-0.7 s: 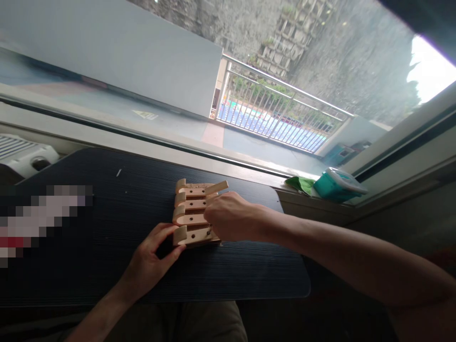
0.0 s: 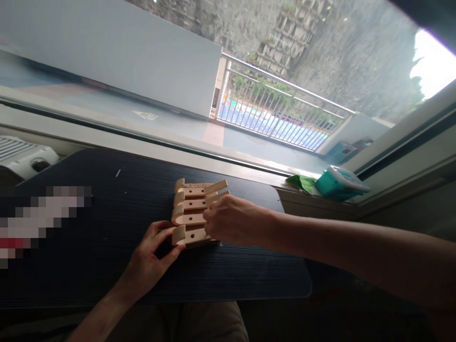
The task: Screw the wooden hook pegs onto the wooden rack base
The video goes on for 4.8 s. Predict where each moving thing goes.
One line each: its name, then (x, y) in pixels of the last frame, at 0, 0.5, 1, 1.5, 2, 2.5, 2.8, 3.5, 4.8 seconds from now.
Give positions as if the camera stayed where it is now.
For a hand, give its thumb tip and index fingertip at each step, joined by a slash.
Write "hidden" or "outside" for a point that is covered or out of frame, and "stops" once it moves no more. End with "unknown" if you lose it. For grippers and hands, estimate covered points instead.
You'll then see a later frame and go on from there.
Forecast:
black-handled screwdriver: hidden (215, 219) (215, 222) (214, 225) (215, 224) (215, 223) (212, 231) (211, 225) (214, 226)
right hand: (211, 224)/(221, 233) (217, 222)/(219, 224) (205, 226)/(209, 232) (220, 219)/(221, 223) (219, 220)/(220, 225) (220, 221)/(225, 225) (217, 220)/(216, 227) (210, 220)/(213, 222) (220, 217)/(222, 226)

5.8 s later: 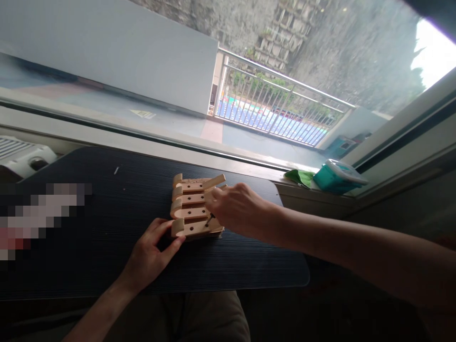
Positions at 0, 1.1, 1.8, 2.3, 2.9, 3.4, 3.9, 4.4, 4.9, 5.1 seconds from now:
right hand: (220, 206)/(217, 214) (213, 219)/(219, 229) (209, 222)/(215, 228) (212, 215)/(220, 220) (210, 218)/(217, 225) (212, 208)/(219, 212) (207, 216)/(214, 225) (218, 212)/(219, 212) (212, 218)/(217, 231) (215, 213)/(221, 217)

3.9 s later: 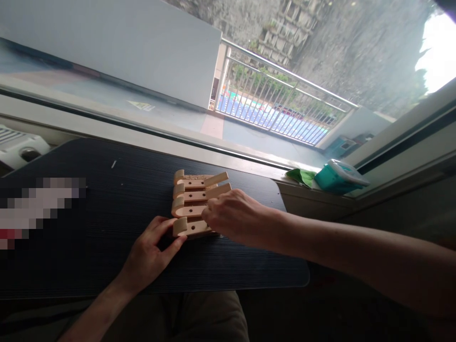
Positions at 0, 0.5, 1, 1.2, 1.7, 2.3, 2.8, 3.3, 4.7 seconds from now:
right hand: (210, 217)/(217, 226) (222, 212)/(222, 212) (216, 219)/(220, 231) (218, 213)/(224, 217) (208, 220)/(212, 225) (217, 218)/(220, 221) (213, 225)/(221, 236) (219, 211)/(224, 215) (218, 223)/(225, 230)

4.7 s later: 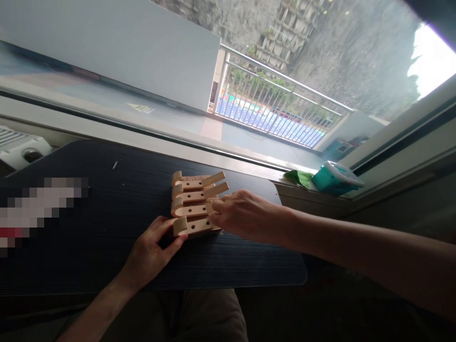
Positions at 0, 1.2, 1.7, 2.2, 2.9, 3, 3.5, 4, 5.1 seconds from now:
right hand: (218, 219)/(225, 227) (212, 215)/(218, 223) (216, 213)/(219, 220) (214, 214)/(221, 223) (216, 214)/(224, 224) (220, 216)/(225, 224) (214, 214)/(218, 223) (216, 218)/(220, 225) (217, 214)/(222, 217)

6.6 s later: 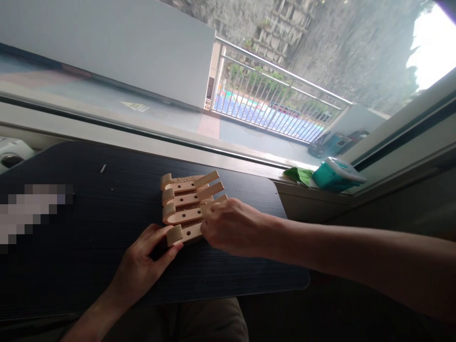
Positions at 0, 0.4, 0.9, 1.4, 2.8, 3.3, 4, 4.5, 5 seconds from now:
black-handled screwdriver: hidden (218, 212) (226, 219) (226, 217) (233, 222) (221, 245) (234, 230) (217, 232) (210, 232)
left hand: (178, 244)/(176, 234) (174, 245)/(175, 233) (172, 249)/(172, 236) (173, 252)/(172, 236) (173, 253)/(173, 240) (180, 251)/(178, 234) (177, 253)/(173, 239) stops
right hand: (211, 226)/(217, 236) (220, 213)/(217, 217) (229, 224)/(226, 218) (230, 224)/(226, 220) (233, 228)/(232, 221) (228, 245)/(222, 242) (242, 238)/(234, 227) (228, 234)/(226, 238) (216, 228)/(222, 236)

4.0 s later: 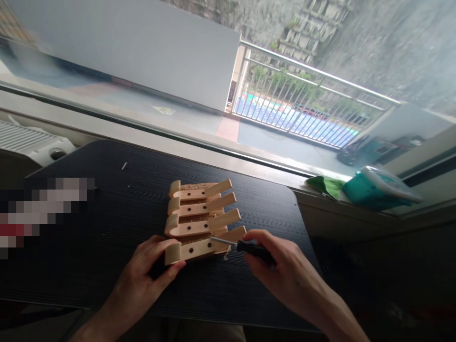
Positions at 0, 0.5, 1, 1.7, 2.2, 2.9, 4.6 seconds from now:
wooden rack with four hook pegs: (200, 221) (196, 221) (196, 223) (195, 222) (193, 221) (193, 222) (178, 218)
black-handled screwdriver: (241, 246) (221, 247) (211, 247) (211, 243) (203, 248) hidden (216, 224)
left hand: (178, 261)/(176, 245) (178, 263)/(175, 243) (178, 263)/(174, 245) (177, 263)/(175, 244) (177, 262)/(175, 244) (177, 263)/(177, 246) (170, 200)/(159, 181)
right hand: (250, 258)/(242, 243) (233, 253)/(231, 256) (219, 243)/(225, 254) (220, 245)/(232, 250) (214, 260)/(221, 266) (212, 250)/(220, 268) (221, 229)/(217, 230)

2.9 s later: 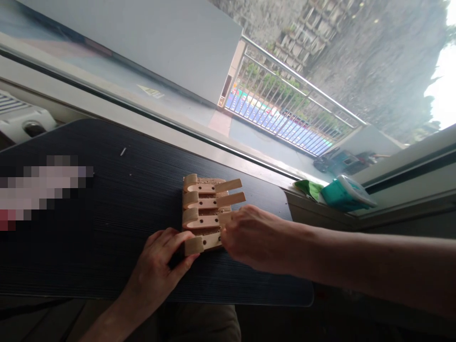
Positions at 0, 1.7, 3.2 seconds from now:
wooden rack with four hook pegs: (208, 214) (195, 210) hidden
left hand: (195, 252)/(194, 236) (193, 192)/(177, 172) unknown
right hand: (236, 240)/(242, 255) (241, 221)/(234, 222) (239, 226)/(231, 210)

